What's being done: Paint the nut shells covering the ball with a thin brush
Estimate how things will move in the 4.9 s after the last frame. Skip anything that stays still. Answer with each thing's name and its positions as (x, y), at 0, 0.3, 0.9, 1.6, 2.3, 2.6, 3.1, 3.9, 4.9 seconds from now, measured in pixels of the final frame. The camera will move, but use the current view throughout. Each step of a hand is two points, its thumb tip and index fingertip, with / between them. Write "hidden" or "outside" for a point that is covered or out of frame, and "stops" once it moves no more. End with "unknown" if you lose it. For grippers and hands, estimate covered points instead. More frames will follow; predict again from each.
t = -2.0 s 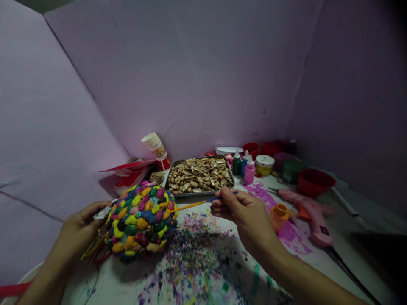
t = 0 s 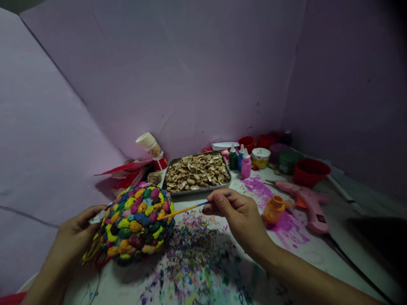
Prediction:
thin orange and blue paintbrush: (195, 207) (196, 206) (199, 202) (200, 203) (199, 203) (196, 207) (201, 201) (201, 201) (201, 204)

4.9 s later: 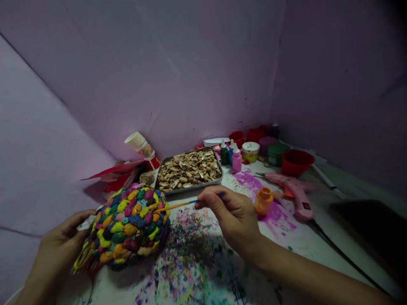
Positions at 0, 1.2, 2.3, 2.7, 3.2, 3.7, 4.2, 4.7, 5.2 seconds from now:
ball covered in painted nut shells: (130, 226) (129, 222) (124, 223) (124, 224) (134, 232) (143, 231) stops
thin orange and blue paintbrush: (189, 202) (172, 194) (167, 194) (166, 197) (173, 192) (203, 186) (177, 216) stops
left hand: (94, 226)/(97, 214) (88, 232)/(102, 221) (91, 230)/(100, 220) (93, 230)/(99, 221) (107, 233)/(110, 221) (108, 232)/(116, 218) stops
right hand: (204, 193)/(198, 204) (176, 220)/(163, 202) (174, 234)/(153, 204) (172, 240)/(154, 204) (183, 239)/(161, 206) (227, 162)/(217, 168) (188, 199)/(194, 199) (192, 193)/(198, 194) (193, 198)/(197, 199)

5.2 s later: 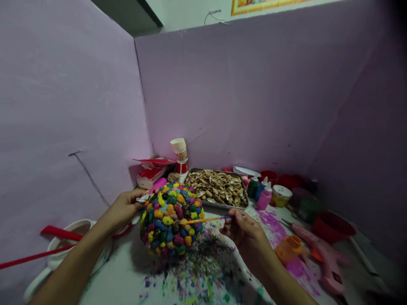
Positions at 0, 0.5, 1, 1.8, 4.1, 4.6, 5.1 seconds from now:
thin orange and blue paintbrush: (213, 219) (207, 222) (202, 222) (207, 222) hidden hidden hidden
right hand: (233, 212)/(231, 214) (227, 216)/(224, 218) (221, 217)/(214, 220) (226, 218)/(221, 219) unknown

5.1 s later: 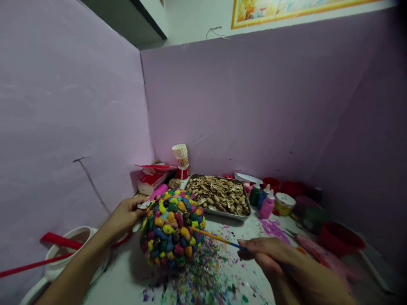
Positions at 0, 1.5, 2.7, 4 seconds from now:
thin orange and blue paintbrush: hidden (240, 237) (206, 229) (242, 238)

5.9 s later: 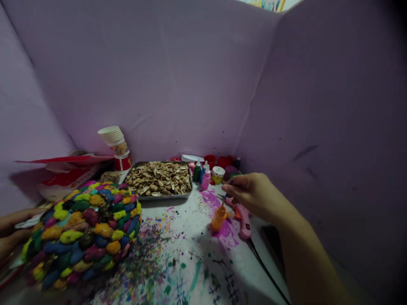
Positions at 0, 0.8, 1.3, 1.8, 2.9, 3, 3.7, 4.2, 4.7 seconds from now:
thin orange and blue paintbrush: (226, 196) (194, 208) (159, 223) (157, 227) (148, 220) (146, 220) (162, 211) (159, 220) (158, 229)

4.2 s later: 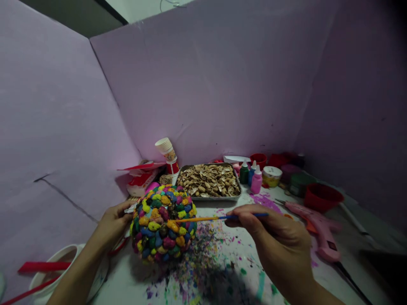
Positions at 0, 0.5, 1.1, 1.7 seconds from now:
thin orange and blue paintbrush: (219, 218) (221, 226) (220, 195) (207, 213)
right hand: (236, 214)/(231, 219) (235, 221)/(230, 228) (218, 236)/(209, 219) (203, 253)/(194, 226)

